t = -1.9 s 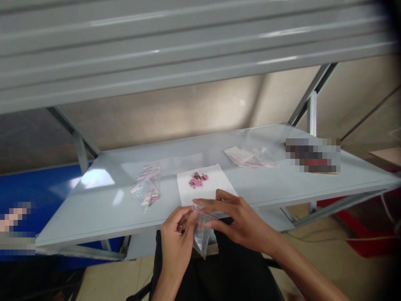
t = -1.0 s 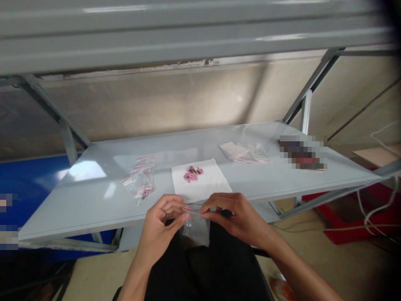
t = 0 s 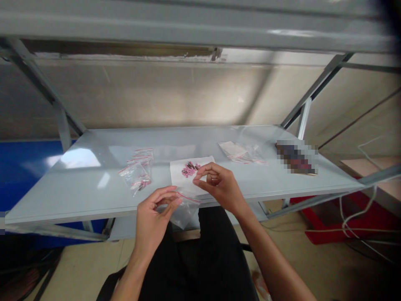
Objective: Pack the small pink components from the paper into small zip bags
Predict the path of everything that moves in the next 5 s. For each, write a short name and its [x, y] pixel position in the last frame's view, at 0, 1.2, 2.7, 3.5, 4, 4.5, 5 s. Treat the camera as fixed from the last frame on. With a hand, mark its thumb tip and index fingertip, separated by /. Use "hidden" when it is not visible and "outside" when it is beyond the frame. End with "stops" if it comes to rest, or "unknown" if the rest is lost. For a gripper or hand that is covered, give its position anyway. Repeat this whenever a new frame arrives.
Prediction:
right hand: [194, 182]/[197, 176] [188, 195]/[185, 181] [188, 198]/[184, 189] [187, 177]/[186, 170] [189, 183]/[184, 178] [183, 174]/[176, 173] [182, 193]/[176, 182]

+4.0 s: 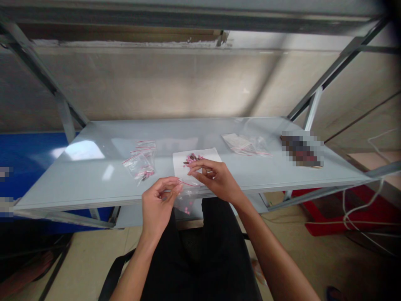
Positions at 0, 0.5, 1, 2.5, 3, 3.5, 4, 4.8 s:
small clear zip bag: [190, 198] [185, 195] [183, 197] [204, 204] [189, 201] [190, 200] [189, 199] [191, 210]
left hand: [182, 185]/[179, 182] [177, 184]/[174, 181] [178, 184]/[174, 180] [195, 198]/[195, 197] [190, 198]/[193, 193] [184, 194]/[184, 198] [186, 194]/[186, 196] [192, 198]/[190, 204]
right hand: [192, 173]/[187, 168] [186, 165]/[178, 163] [184, 182]/[179, 172] [203, 182]/[201, 187] [195, 192]/[191, 197] [195, 196]/[195, 202] [196, 195]/[196, 199] [197, 201]/[194, 211]

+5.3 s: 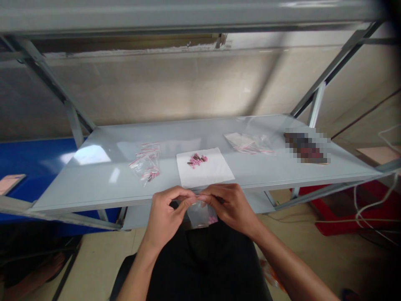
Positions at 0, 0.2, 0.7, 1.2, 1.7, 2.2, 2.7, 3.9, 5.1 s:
small clear zip bag: [201, 212] [194, 205] [164, 180] [149, 171] [146, 169] stops
small clear zip bag: hidden hidden hidden [247, 145] [193, 189] [175, 201] [184, 197] stops
left hand: [197, 198]/[197, 203] [194, 198]/[195, 202] [158, 168]/[158, 172] [163, 176]/[160, 162] [191, 187]/[193, 169] [173, 184]/[172, 175] [181, 185]/[180, 177] stops
right hand: [200, 198]/[199, 206] [203, 198]/[197, 204] [224, 165]/[220, 163] [246, 146]/[242, 142] [198, 184]/[192, 177] [191, 161]/[183, 159] [185, 172]/[185, 165] [203, 167]/[201, 157] [195, 168]/[194, 158]

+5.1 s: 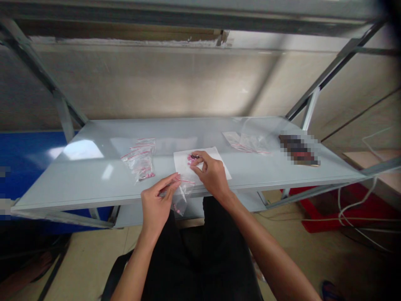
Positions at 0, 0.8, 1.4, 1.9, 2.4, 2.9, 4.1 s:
right hand: [193, 167]/[192, 156] [192, 167]/[190, 161] [187, 173]/[184, 160] [192, 166]/[189, 161] [190, 163]/[188, 165] [186, 182]/[185, 182] [193, 161]/[191, 162]

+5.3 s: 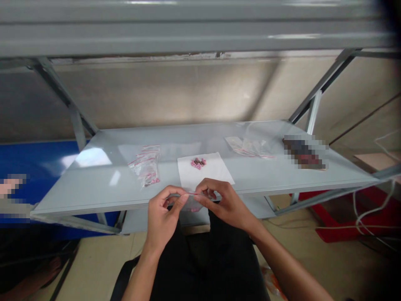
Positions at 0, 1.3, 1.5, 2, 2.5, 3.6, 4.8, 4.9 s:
small clear zip bag: [192, 204] [202, 218] [200, 217] [199, 220] [198, 217] [198, 222] [144, 170] [145, 171]
left hand: [188, 194]/[187, 198] [195, 206]/[196, 207] [195, 206]/[196, 209] [195, 209]/[197, 212] [190, 208]/[191, 208] [193, 207]/[193, 213] [136, 164]/[132, 159] [139, 167]/[133, 158]
right hand: [195, 197]/[195, 199] [199, 207]/[198, 209] [199, 207]/[197, 208] [200, 210]/[199, 211] [200, 205]/[199, 208] [198, 213]/[197, 215] [240, 150]/[235, 138] [239, 150]/[233, 139]

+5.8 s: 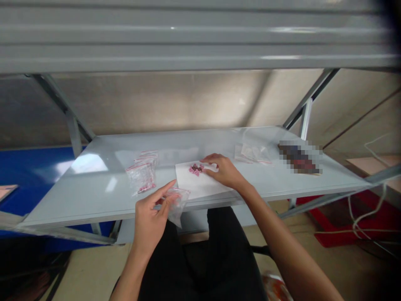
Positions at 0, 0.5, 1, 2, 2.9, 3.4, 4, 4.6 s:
small clear zip bag: [177, 206] [180, 209] [193, 215] [188, 210] [190, 209] [190, 212] stops
left hand: [176, 193]/[175, 182] [182, 198]/[177, 189] [193, 203]/[190, 192] [187, 198]/[185, 188] [189, 201]/[187, 190] stops
right hand: [203, 168]/[199, 164] [200, 174]/[196, 170] [201, 190]/[194, 193] [200, 172]/[199, 172] [208, 171]/[208, 172] [196, 199]/[193, 200] [204, 168]/[202, 168] [197, 184]/[193, 181]

